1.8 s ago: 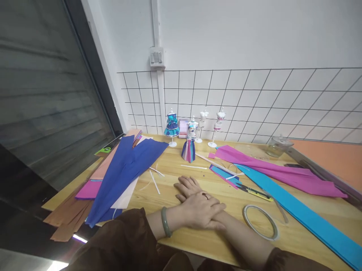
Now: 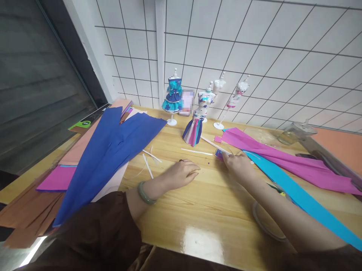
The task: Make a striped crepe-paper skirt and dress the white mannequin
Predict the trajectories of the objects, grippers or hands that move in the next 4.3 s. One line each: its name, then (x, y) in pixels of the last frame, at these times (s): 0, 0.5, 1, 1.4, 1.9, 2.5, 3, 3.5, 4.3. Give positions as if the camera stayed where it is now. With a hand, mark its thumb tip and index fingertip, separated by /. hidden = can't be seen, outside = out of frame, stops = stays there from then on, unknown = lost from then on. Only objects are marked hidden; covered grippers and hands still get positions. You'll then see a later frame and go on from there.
stack of colored crepe-paper strips: (222, 156) (247, 154) (203, 167) (202, 176) (202, 171) (203, 168) (202, 167) (203, 169) (203, 170)
left hand: (197, 174)/(203, 172) (198, 171)/(201, 165) (202, 173)/(201, 161) (197, 177)/(203, 164) (192, 168)/(192, 155) (189, 163)/(189, 152) (190, 159)/(189, 153) (191, 166)/(190, 153) (190, 162)/(189, 157)
right hand: (229, 162)/(224, 162) (252, 152)/(249, 149) (209, 162)/(205, 162) (206, 169)/(209, 156) (213, 170)/(213, 161) (215, 170)/(212, 166) (214, 166)/(215, 173) (212, 167)/(214, 171) (212, 166)/(218, 178)

